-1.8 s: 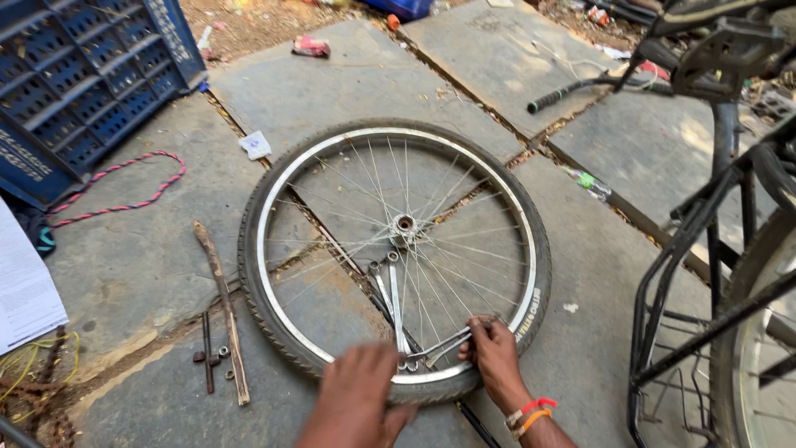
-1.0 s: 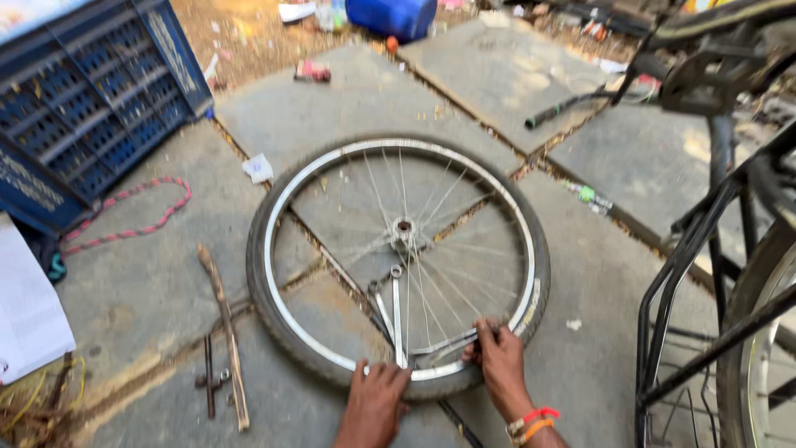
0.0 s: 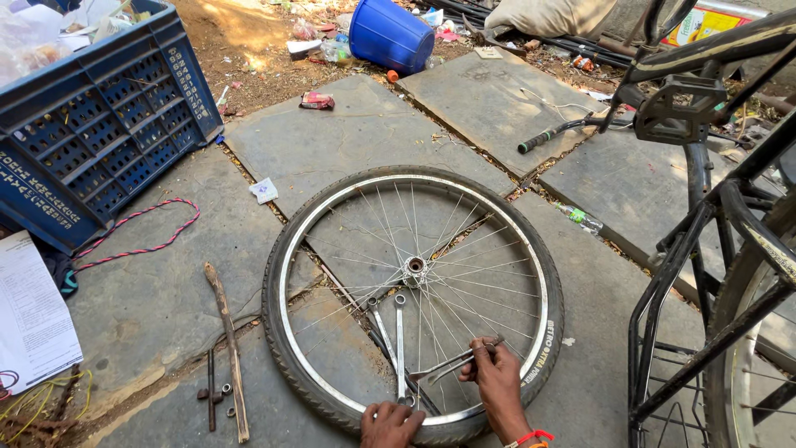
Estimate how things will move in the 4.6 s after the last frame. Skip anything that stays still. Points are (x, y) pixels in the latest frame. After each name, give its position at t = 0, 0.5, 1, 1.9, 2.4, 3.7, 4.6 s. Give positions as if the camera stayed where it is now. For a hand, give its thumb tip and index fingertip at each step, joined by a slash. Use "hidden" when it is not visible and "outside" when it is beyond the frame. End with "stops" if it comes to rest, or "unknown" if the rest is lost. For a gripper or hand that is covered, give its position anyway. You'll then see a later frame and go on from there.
long silver ring spanner: (400, 350) (399, 349) (404, 340) (398, 330) (386, 333) (239, 418) (239, 418)
shorter silver ring spanner: (387, 342) (387, 342) (387, 342) (379, 325) (376, 333) (235, 410) (235, 410)
dark metal tire lever: (453, 361) (454, 355) (454, 357) (455, 366) (462, 372) (434, 396) (494, 405)
shiny metal tire lever: (460, 365) (464, 361) (463, 362) (465, 368) (470, 376) (448, 394) (498, 411)
left hand: (419, 439)/(422, 412) (403, 446)/(410, 411) (403, 419)/(401, 383) (399, 356)/(373, 338) (390, 333)/(391, 324) (307, 372)/(300, 349) (401, 392)/(393, 369)
right hand: (477, 342)/(471, 345) (482, 336)/(475, 338) (477, 333)/(473, 337) (480, 336)/(471, 349) (482, 334)/(470, 351) (437, 366)/(438, 359) (479, 409)/(498, 401)

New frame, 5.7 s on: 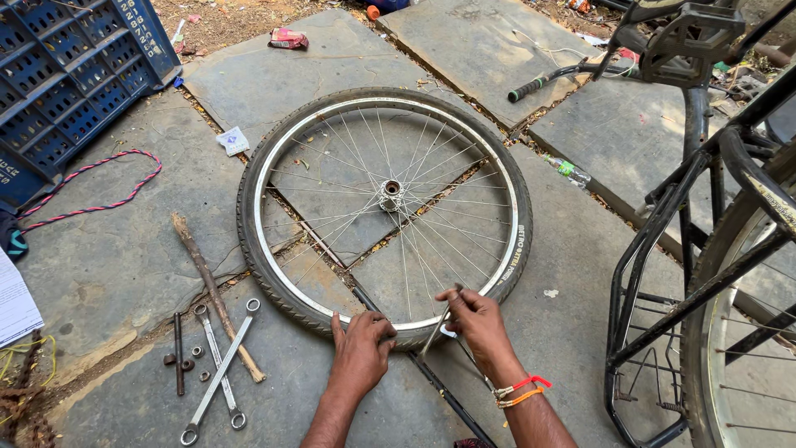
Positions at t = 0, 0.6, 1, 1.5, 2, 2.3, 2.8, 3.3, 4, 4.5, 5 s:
dark metal tire lever: (440, 324) (438, 316) (429, 330) (421, 360) (403, 364) (399, 364) (411, 318) (428, 301) (421, 354) (423, 351) (425, 342)
left hand: (391, 345)/(393, 333) (378, 352)/(390, 329) (381, 354)/(390, 333) (377, 351)/(390, 337) (375, 352)/(391, 336) (377, 349)/(389, 335) (389, 356)/(382, 317) (398, 354)/(399, 328) (392, 365)/(398, 334) stops
right hand: (450, 292)/(439, 301) (452, 308)/(448, 304) (440, 340)/(431, 332) (421, 375)/(424, 374) (402, 395)/(407, 387) (393, 394)/(401, 383) (406, 321)/(417, 318) (427, 294)/(433, 299) (421, 386)/(431, 375) (419, 366)/(426, 354) (418, 348)/(425, 343)

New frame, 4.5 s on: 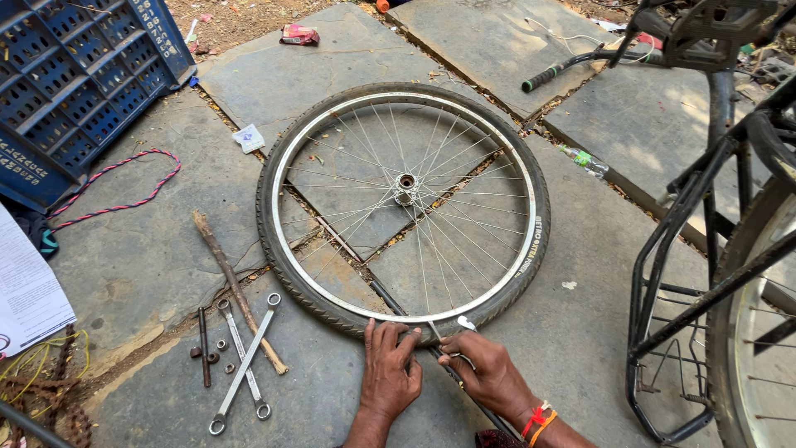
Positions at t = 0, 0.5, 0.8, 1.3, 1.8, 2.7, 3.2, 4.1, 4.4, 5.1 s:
dark metal tire lever: (444, 347) (446, 338) (451, 318) (437, 298) (424, 278) (432, 272) (450, 345) (443, 348) (443, 329) (429, 283)
left hand: (410, 362)/(417, 332) (410, 358)/(416, 330) (412, 357)/(416, 329) (412, 355)/(416, 329) (426, 343)/(406, 310) (417, 350)/(410, 321) (413, 368)/(419, 322) (411, 378)/(420, 330) stops
right hand: (441, 362)/(447, 350) (439, 344)/(446, 340) (445, 323)/(455, 330) (436, 278)/(442, 294) (413, 251)/(424, 254) (430, 271)/(429, 273) (453, 362)/(454, 352) (435, 367)/(438, 352) (433, 337)/(437, 330) (418, 273)/(428, 283)

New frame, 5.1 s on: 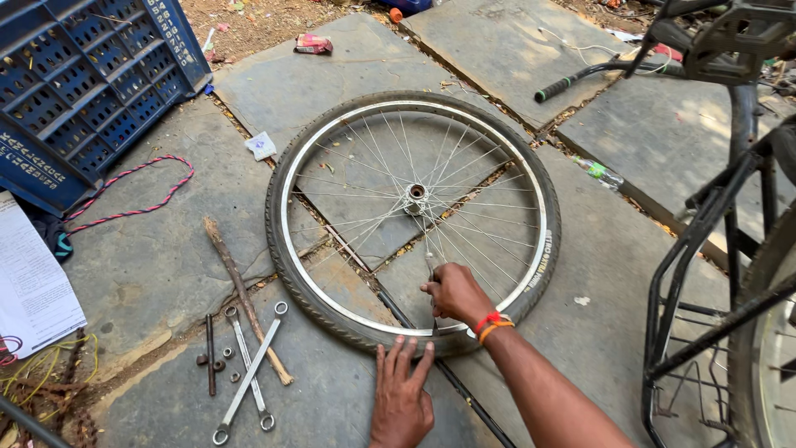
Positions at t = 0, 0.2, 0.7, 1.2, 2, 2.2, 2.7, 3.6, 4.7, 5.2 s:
dark metal tire lever: (434, 295) (422, 298) (435, 300) (458, 365) (453, 373) (448, 375) (447, 368) (443, 326) (436, 281) (428, 283)
left hand: (417, 393)/(427, 344) (419, 388)/(425, 345) (418, 377)/(418, 340) (422, 380)/(427, 340) (414, 393)/(426, 347) (415, 393)/(427, 346) (414, 391)/(426, 346) (414, 391)/(425, 342) (440, 369)/(430, 325) (443, 363)/(431, 327)
right hand: (423, 285)/(434, 295) (416, 285)/(430, 288) (435, 291)/(437, 293) (460, 373)/(459, 358) (442, 382)/(450, 358) (437, 395)/(444, 371) (439, 377)/(447, 357) (437, 312)/(434, 313) (444, 259)/(440, 253) (426, 280)/(432, 279)

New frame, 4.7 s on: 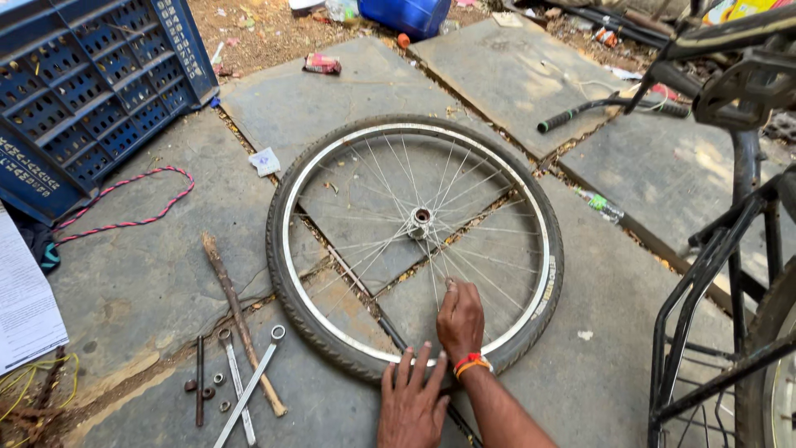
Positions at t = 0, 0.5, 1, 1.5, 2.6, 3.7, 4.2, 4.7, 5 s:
dark metal tire lever: (448, 311) (438, 312) (438, 312) (445, 311) (430, 319) stops
shiny metal tire lever: (505, 390) (505, 390) (505, 390) (505, 390) (505, 390) (505, 365) (512, 361) (503, 385) (496, 390)
left hand: (446, 400)/(436, 353) (447, 391)/(436, 353) (444, 391)/(435, 351) (442, 392)/(434, 353) (436, 390)/(428, 349) (416, 424)/(431, 378) (442, 414)/(454, 363) (447, 420)/(443, 364) (448, 417)/(448, 364)
right hand: (453, 284)/(448, 278) (433, 305)/(439, 303) (429, 306)/(438, 295) (446, 309)/(454, 299) (506, 381)/(519, 381) (481, 376)/(486, 367) (506, 365)/(502, 360) (511, 392)/(498, 378) (509, 402)/(500, 385)

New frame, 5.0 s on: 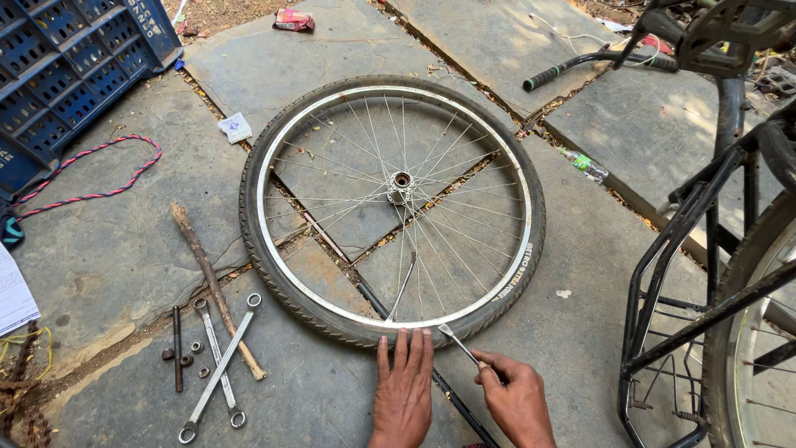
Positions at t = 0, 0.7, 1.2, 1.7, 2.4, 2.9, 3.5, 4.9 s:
dark metal tire lever: (403, 287) (403, 287) (403, 287) (403, 287) (403, 287) (403, 287) (403, 287) (368, 273)
shiny metal tire lever: (471, 355) (455, 361) (455, 359) (453, 302) (445, 281) stops
left hand: (426, 383)/(426, 331) (420, 383)/(433, 335) (420, 388)/(432, 336) (425, 390)/(431, 333) (441, 368)/(439, 333) (439, 356)/(436, 334) (439, 357)/(436, 337) (377, 281)/(376, 272)
right hand: (486, 367)/(477, 351) (460, 388)/(462, 369) (459, 377)/(454, 362) (445, 282)/(451, 291) (449, 232)/(450, 235) (426, 271)/(443, 253) (423, 273)/(440, 252) (465, 281)/(459, 277)

